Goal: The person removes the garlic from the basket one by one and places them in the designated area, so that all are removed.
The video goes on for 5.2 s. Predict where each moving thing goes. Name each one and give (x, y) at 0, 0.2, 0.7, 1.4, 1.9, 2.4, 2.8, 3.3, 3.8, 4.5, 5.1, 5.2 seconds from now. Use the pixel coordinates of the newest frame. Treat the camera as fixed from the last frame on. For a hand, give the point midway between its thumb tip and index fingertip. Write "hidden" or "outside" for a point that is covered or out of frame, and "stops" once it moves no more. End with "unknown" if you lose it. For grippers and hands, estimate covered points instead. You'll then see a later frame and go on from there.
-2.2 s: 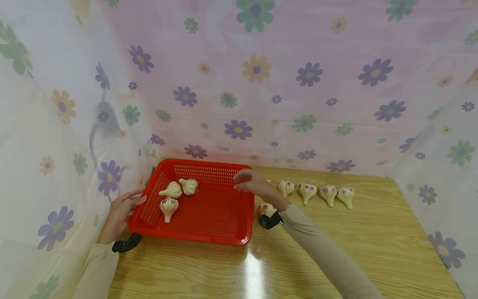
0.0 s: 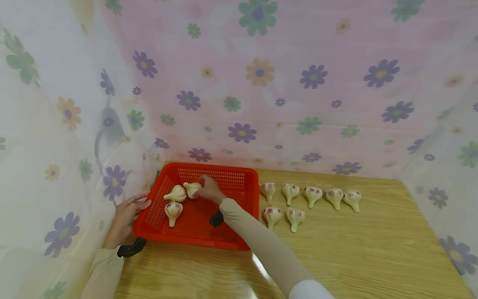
white garlic bulb: (193, 190) (193, 191) (192, 192) (197, 194) (210, 188) (218, 184) (225, 184) (232, 183) (239, 184) (252, 182) (265, 182) (267, 183)
right hand: (198, 188) (196, 189) (194, 193) (197, 194) (209, 191) (218, 187) (223, 187) (231, 186) (239, 186) (252, 185) (266, 185) (268, 185)

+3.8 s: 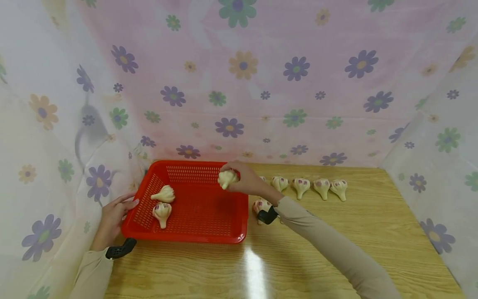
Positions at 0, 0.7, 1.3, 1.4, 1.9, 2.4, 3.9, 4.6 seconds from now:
white garlic bulb: (227, 179) (240, 177) (253, 176) (255, 177) (263, 178) (272, 177) (298, 185) (306, 190)
right hand: (227, 181) (240, 179) (254, 179) (256, 179) (264, 180) (273, 180) (297, 187) (308, 192)

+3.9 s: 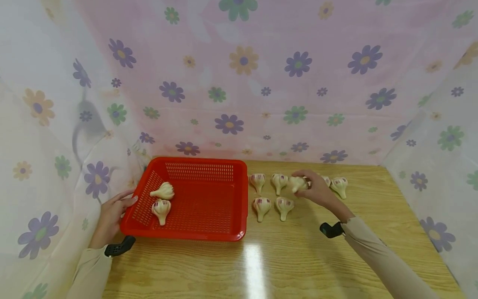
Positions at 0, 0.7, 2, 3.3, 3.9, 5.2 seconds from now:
white garlic bulb: (299, 184) (306, 188) (305, 205) stops
right hand: (297, 185) (308, 190) (311, 204) (306, 199) (283, 194) (249, 192)

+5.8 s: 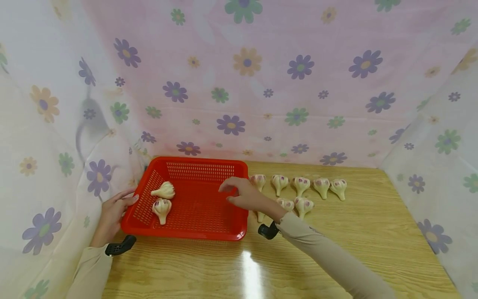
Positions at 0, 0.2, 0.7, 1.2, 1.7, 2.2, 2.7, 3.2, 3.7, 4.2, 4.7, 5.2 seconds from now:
white garlic bulb: (161, 209) (161, 209) (161, 209) (161, 209) (160, 210) (158, 217) (160, 222) (164, 222) (169, 220) (187, 212) (194, 207) (202, 203)
right hand: (227, 197) (218, 198) (193, 200) (174, 204) (163, 209) (159, 212) (157, 220) (161, 220) (165, 218) (184, 209) (192, 204) (200, 201)

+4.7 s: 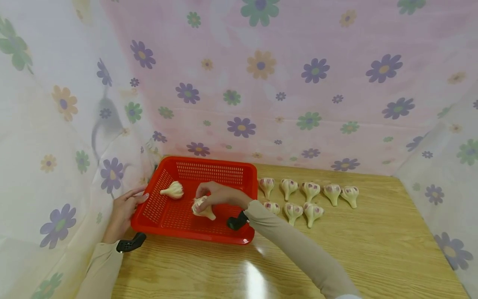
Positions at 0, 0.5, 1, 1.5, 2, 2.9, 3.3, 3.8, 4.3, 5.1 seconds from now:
white garlic bulb: (202, 208) (210, 205) (224, 199) (239, 196) (252, 193) (278, 195) (291, 196) (306, 200) (321, 208) (335, 219)
right hand: (201, 205) (209, 203) (225, 196) (240, 193) (255, 191) (282, 193) (295, 193) (311, 196) (325, 204) (338, 210)

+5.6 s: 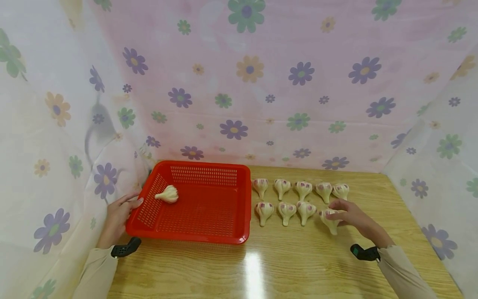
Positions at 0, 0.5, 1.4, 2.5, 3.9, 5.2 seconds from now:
right hand: (333, 212) (332, 212) (333, 208) (293, 190) (223, 193) (182, 191)

